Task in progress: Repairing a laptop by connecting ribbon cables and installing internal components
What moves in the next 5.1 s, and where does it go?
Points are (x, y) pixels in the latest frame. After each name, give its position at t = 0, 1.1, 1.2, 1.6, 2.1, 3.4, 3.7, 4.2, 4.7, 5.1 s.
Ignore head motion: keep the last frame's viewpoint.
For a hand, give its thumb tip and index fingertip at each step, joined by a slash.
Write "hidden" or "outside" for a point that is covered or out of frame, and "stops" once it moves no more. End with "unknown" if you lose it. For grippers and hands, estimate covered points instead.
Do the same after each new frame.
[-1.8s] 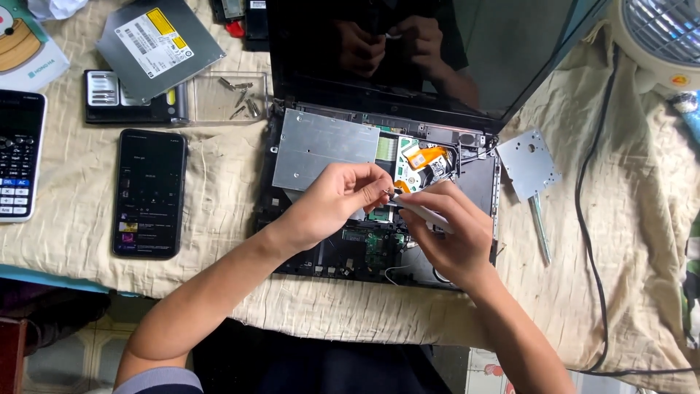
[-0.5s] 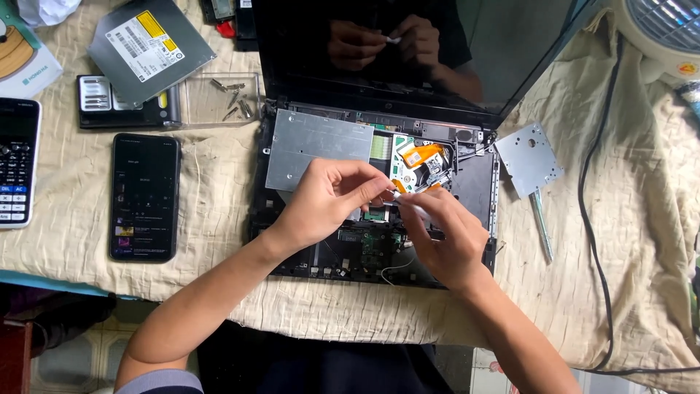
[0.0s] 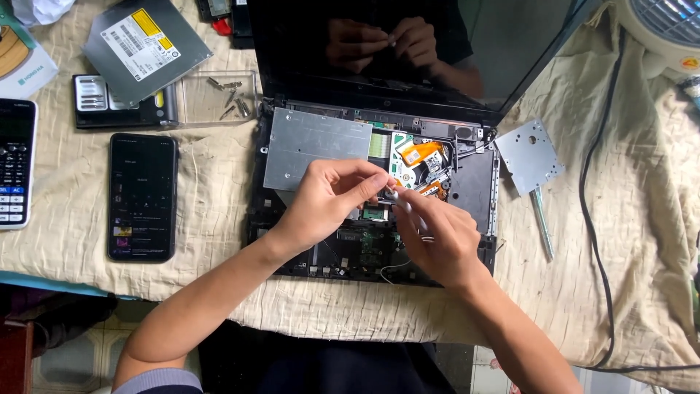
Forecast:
small white screwdriver: (413, 216) (482, 200) (508, 154) (495, 151) (482, 147) (464, 120) (466, 123) (473, 121) (471, 129) (475, 127)
thin metal guide rod: (468, 153) (468, 153) (468, 153) (458, 157) (459, 152) (448, 131) (448, 132) (444, 132) (444, 137) (447, 139)
left hand: (386, 177)/(393, 182) (388, 179)/(396, 184) (392, 190)/(397, 197) (407, 175)/(404, 179) (431, 157)/(427, 162) (417, 159)/(417, 159) (410, 156)/(410, 158) (373, 143)/(372, 146) (399, 182)/(387, 129) (387, 211)/(390, 106)
right hand: (403, 203)/(397, 191) (470, 173)/(449, 164) (493, 165)/(477, 158) (456, 175)/(464, 163) (456, 169)/(466, 165) (464, 132)/(462, 126) (466, 138)/(459, 130) (470, 143)/(463, 130) (468, 145)/(465, 135) (471, 144)/(468, 135)

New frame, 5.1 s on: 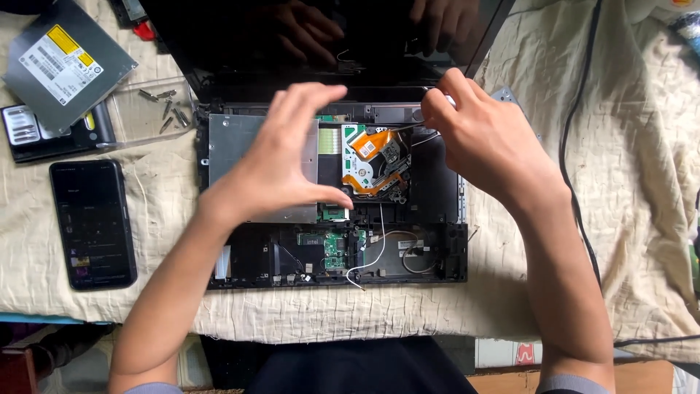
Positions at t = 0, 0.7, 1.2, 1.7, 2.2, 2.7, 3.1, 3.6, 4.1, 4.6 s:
small white screwdriver: (447, 98) (427, 93) (428, 92) (440, 105) (441, 100) (405, 100) (402, 100) (392, 101) (395, 100) (457, 75)
thin metal guide rod: (402, 127) (396, 131) (397, 130) (397, 132) (396, 127) (386, 131) (386, 132) (395, 124) (405, 115) (414, 106)
left hand: (354, 207)/(341, 90) (246, 74)/(246, 75) (352, 200)/(363, 113) (361, 193)/(363, 122) (358, 192)/(360, 131) (355, 198)/(359, 141) (354, 201)/(357, 150) (354, 194)/(359, 146) (357, 197)/(358, 148) (357, 194)/(350, 153)
right hand: (445, 119)/(439, 109) (429, 119)/(431, 116) (434, 120)/(433, 112) (434, 122)/(436, 111) (438, 116)/(437, 108) (413, 119)/(414, 111) (411, 120)/(412, 112) (406, 123)/(401, 112) (402, 118)/(402, 109) (447, 90)/(446, 82)

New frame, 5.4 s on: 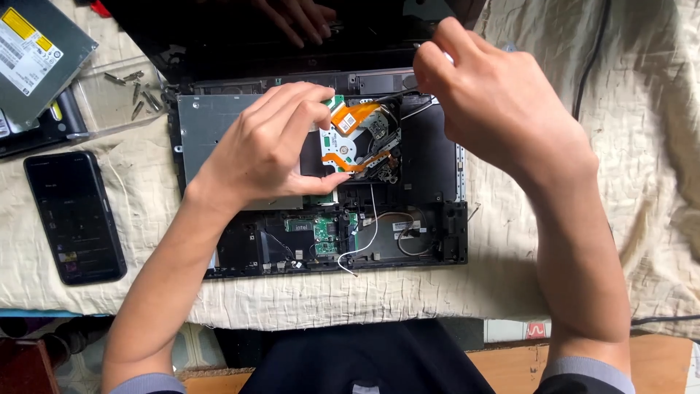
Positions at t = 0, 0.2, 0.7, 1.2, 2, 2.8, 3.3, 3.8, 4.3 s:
small white screwdriver: (445, 56) (441, 62) (433, 61) (407, 57) (388, 72) (394, 75) (395, 76) (404, 72) hidden
optical drive mechanism with orange ribbon cables: (359, 137) (360, 138) (361, 142) (359, 145) (360, 146) stops
thin metal guide rod: (394, 95) (394, 99) (390, 96) (377, 94) (364, 107) stops
left hand: (345, 164)/(325, 117) (346, 165)/(324, 119) (345, 173)/(325, 135) (343, 176)/(320, 143) (346, 179)/(325, 141) stops
right hand: (443, 80)/(437, 72) (441, 89)/(435, 77) (432, 84)/(428, 71) (414, 75)/(414, 65) (397, 88)/(392, 76) (402, 89)/(392, 78) (402, 91)/(389, 78) (410, 93)/(391, 81) (398, 90)/(392, 87)

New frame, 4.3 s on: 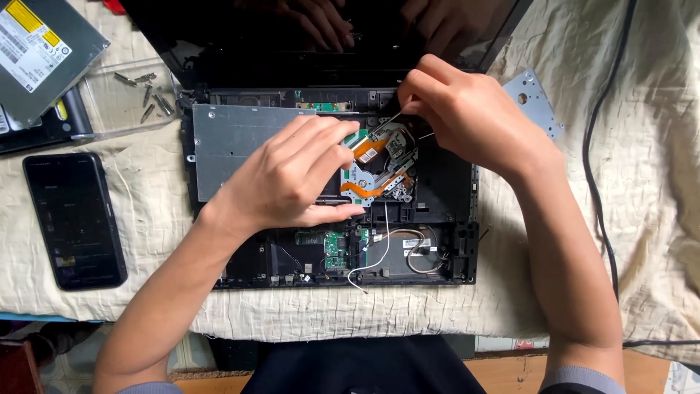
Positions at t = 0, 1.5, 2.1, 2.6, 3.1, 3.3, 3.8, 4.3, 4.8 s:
small white screwdriver: hidden (406, 89) (420, 100) (403, 102) (413, 99) (421, 102) (427, 99) (424, 101) (418, 99)
optical drive mechanism with orange ribbon cables: (377, 166) (374, 164) (375, 160) (374, 164) (377, 173) (375, 182) (371, 192) (369, 188) (373, 162)
thin metal guide rod: (387, 121) (384, 126) (378, 132) (375, 123) (380, 122) (383, 127) (384, 120) (378, 123) (372, 135)
left hand: (361, 199)/(343, 159) (361, 206)/(347, 167) (368, 213)/(335, 178) (361, 206)/(333, 183) (356, 206)/(329, 189) (330, 194)/(343, 178) (318, 207)/(342, 174) (319, 203)/(340, 168) (369, 194)/(348, 163)
right hand: (420, 105)/(415, 102) (418, 111)/(412, 107) (411, 125)/(406, 112) (394, 122)/(399, 109) (394, 121)/(396, 113) (396, 124)/(399, 117) (395, 119)/(400, 112) (391, 122)/(398, 116) (385, 134)/(390, 128)

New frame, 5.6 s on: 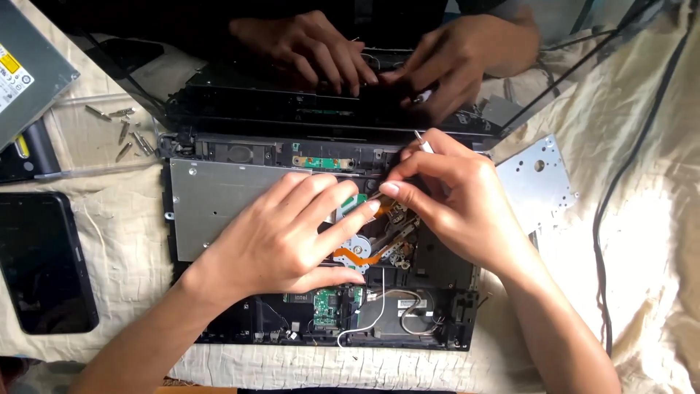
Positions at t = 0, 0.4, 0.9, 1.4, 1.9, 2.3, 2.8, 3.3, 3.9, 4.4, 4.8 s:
small white screwdriver: (425, 147) (428, 146) (426, 145) (423, 142) (432, 144) (441, 163) (439, 164) (436, 177) (426, 169) (420, 168) (418, 170)
thin metal guide rod: (372, 197) (373, 193) (375, 189) (372, 188) (380, 189) (390, 189) hidden hidden hidden hidden hidden
left hand: (364, 273)/(373, 198) (364, 275)/(371, 202) (363, 271)/(370, 196) (364, 270)/(362, 199) (356, 224)/(363, 207) (382, 183)/(384, 175) (385, 187)/(392, 177) (378, 187)/(384, 176) (382, 184)/(382, 175) (368, 179)/(360, 182) (367, 186)/(358, 190)
right hand: (387, 190)/(393, 191) (387, 187)/(392, 186) (390, 185)/(397, 183) (387, 181)/(395, 179) (395, 183)/(400, 181) (403, 205)/(413, 194) (381, 232)/(409, 189) (399, 214)/(409, 187) (399, 215)/(403, 186) (396, 216)/(403, 193) (395, 216)/(402, 193)

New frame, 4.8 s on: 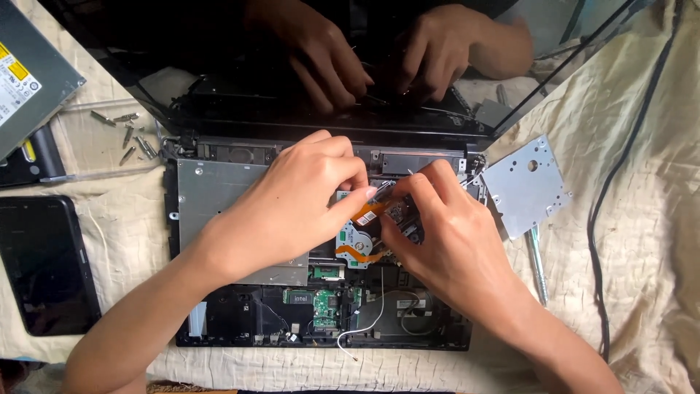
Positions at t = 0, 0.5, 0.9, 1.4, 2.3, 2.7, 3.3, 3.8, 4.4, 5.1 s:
small white screwdriver: (413, 174) (414, 175) hidden hidden (408, 177) (408, 177) (415, 188) (420, 198) (408, 184) (401, 173)
left hand: (363, 190)/(354, 194) (373, 193)/(364, 194) (369, 187)/(361, 197) (356, 199)/(347, 202) (363, 200)/(380, 190) (357, 207)/(375, 192) (351, 217)/(357, 206) (339, 233)/(353, 204) (346, 210)/(367, 182) (343, 196)/(351, 181)
right hand: (391, 219)/(398, 196) (391, 220)/(398, 198) (391, 223)/(399, 198) (389, 221)/(398, 199) (385, 220)/(394, 195) (387, 220)/(393, 194) (383, 220)/(390, 183) (387, 223)/(381, 185) (380, 210)/(379, 189) (381, 205)/(378, 182)

